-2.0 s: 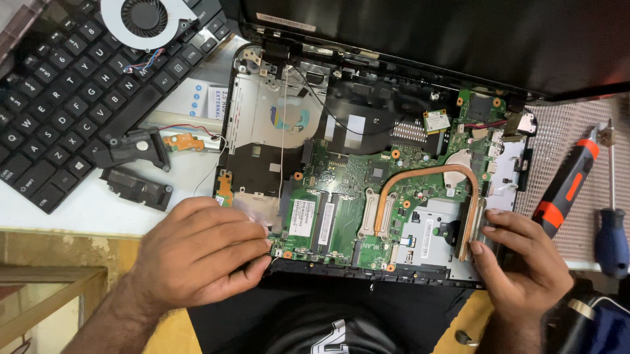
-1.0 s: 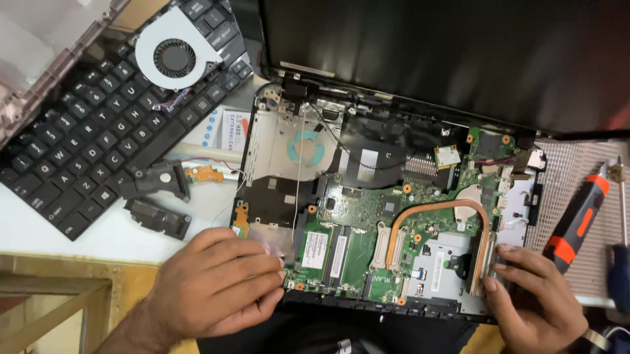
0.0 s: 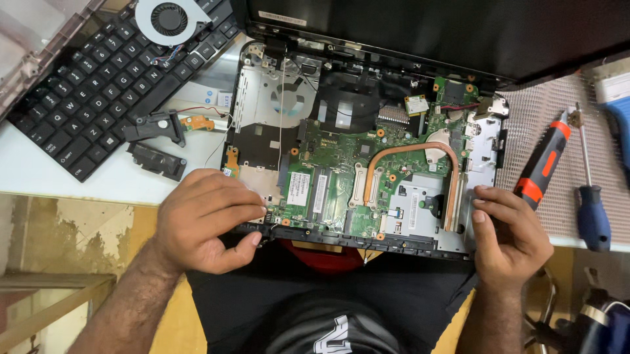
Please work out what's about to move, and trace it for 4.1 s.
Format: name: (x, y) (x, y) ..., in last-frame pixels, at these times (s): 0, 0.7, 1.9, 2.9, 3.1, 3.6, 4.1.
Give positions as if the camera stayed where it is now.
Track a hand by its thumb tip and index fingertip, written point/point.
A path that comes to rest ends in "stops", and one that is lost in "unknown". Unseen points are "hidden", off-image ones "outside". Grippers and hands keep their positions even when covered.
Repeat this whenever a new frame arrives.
long white antenna wire: (281, 128) (281, 128) (281, 128) (281, 128) (281, 128) (281, 128) (280, 109)
left hand: (260, 228)/(260, 215) (263, 231)/(261, 214) (152, 187)/(163, 174) (227, 132)/(236, 128) (236, 136)/(239, 128) (247, 148)/(261, 136) (289, 141)/(269, 134)

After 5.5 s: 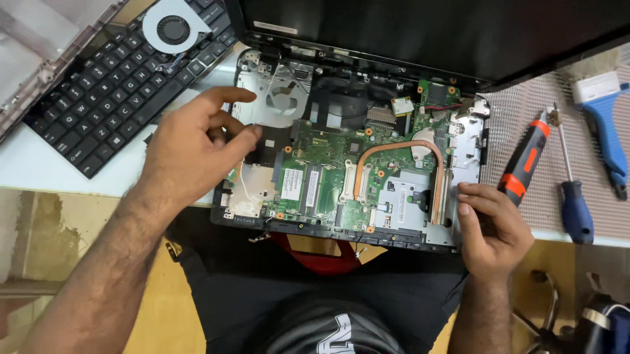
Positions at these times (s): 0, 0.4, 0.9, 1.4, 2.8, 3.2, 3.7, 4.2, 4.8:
long white antenna wire: (257, 118) (267, 128) (277, 120) stops
left hand: (254, 132)/(254, 107) (259, 187)/(268, 178) (232, 168)/(249, 140) (254, 183)/(257, 151) (290, 158)/(303, 145) (294, 155)/(301, 139) (296, 156)/(302, 146) (300, 154)/(302, 150) (301, 154)/(303, 146)

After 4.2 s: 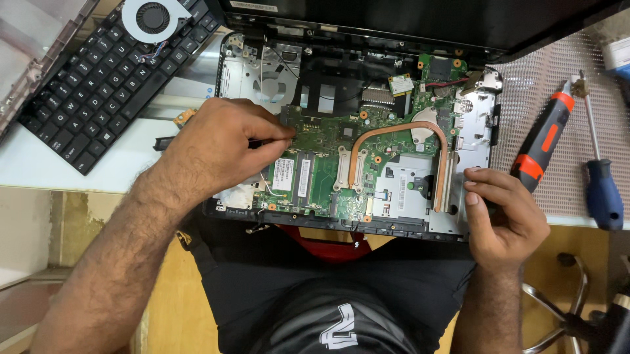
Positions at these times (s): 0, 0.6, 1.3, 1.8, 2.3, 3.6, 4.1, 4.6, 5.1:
black laptop speaker pair with wires: (163, 143) (163, 143) (193, 140) (203, 141) (187, 114) hidden hidden hidden hidden
left hand: (289, 143)/(292, 138) (289, 142)/(293, 134) (203, 96)/(198, 75) (213, 114)/(208, 86) (155, 97)/(140, 79) unknown
right hand: (472, 189)/(469, 189) (473, 189)/(469, 189) (472, 188)/(469, 188) (472, 187)/(470, 185) (472, 186)/(471, 186) (468, 187)/(465, 187) (472, 188)/(469, 187) (519, 229)/(519, 219) (444, 301)/(447, 293)

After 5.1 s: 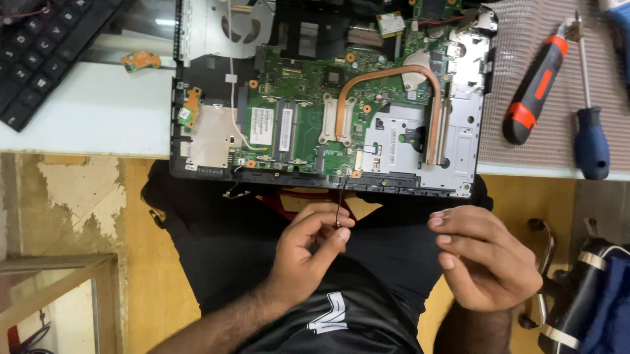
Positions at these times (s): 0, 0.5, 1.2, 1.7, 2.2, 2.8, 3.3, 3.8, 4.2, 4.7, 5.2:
thin black cable with white connector: (341, 204) (322, 197) (340, 196) (342, 210) (346, 209) (340, 207) (335, 205) (334, 204) (333, 199) (324, 192) (318, 189)
left hand: (345, 232)/(351, 224) (315, 226)/(307, 206) (329, 245)/(333, 228) (325, 252)/(320, 240) (327, 252)/(325, 242) (314, 244)/(316, 242) (310, 244)/(311, 239) (312, 246)/(309, 240) (304, 242)/(307, 236) (299, 232)/(299, 224) (290, 232)/(292, 226)
right hand: (440, 253)/(443, 245) (350, 247)/(350, 238) (340, 236)/(335, 226) (336, 244)/(337, 237) (334, 248)/(337, 243) (324, 249)/(324, 241) (321, 244)/(319, 238) (320, 242)/(318, 237) (318, 239)/(319, 230) (309, 232)/(310, 226) (302, 230)/(302, 224)

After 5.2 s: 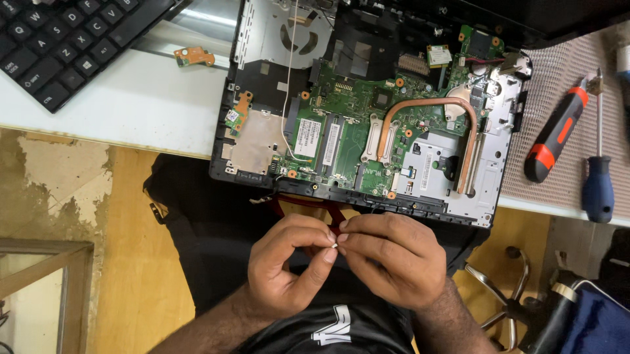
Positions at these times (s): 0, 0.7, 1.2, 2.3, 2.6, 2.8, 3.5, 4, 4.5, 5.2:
thin black cable with white connector: (370, 210) (330, 235) (330, 212) (386, 195) (404, 207) (403, 211) (415, 217) (415, 213) stops
left hand: (331, 249)/(332, 243) (324, 247)/(323, 241) (306, 238)/(309, 232) (278, 180)/(268, 166) (280, 184)/(266, 168) (275, 184)/(267, 167) (274, 192)/(266, 172) (278, 189)/(269, 168) (275, 191)/(267, 171) (255, 220)/(211, 187)
right hand: (342, 248)/(343, 241) (338, 245)/(335, 235) (336, 221)/(337, 212) (396, 194)/(398, 195) (413, 211)/(419, 210) (405, 219)/(409, 220) (413, 224)/(416, 225) (413, 219)/(414, 221) stops

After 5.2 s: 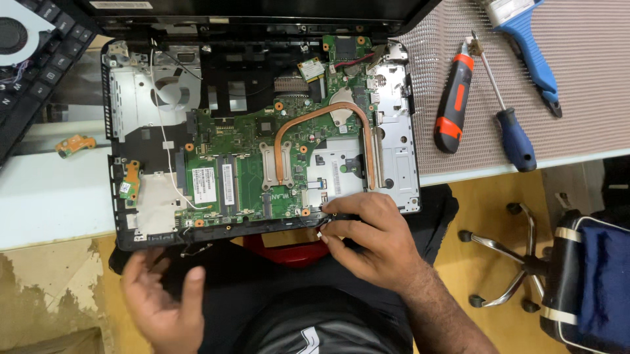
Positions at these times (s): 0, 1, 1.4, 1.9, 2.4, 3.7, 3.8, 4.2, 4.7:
gray sleeved cable with connector: (187, 252) (183, 273) (181, 272) (180, 279) (179, 280) (177, 289) (179, 289) (171, 290) (168, 286)
left hand: (195, 271)/(142, 254) (239, 288)/(232, 284) (235, 287)/(228, 279) (229, 286)/(227, 287) (228, 288)/(226, 285) (232, 292)/(227, 290) (234, 292)/(229, 287) (228, 291)/(226, 284) (228, 290)/(231, 279)

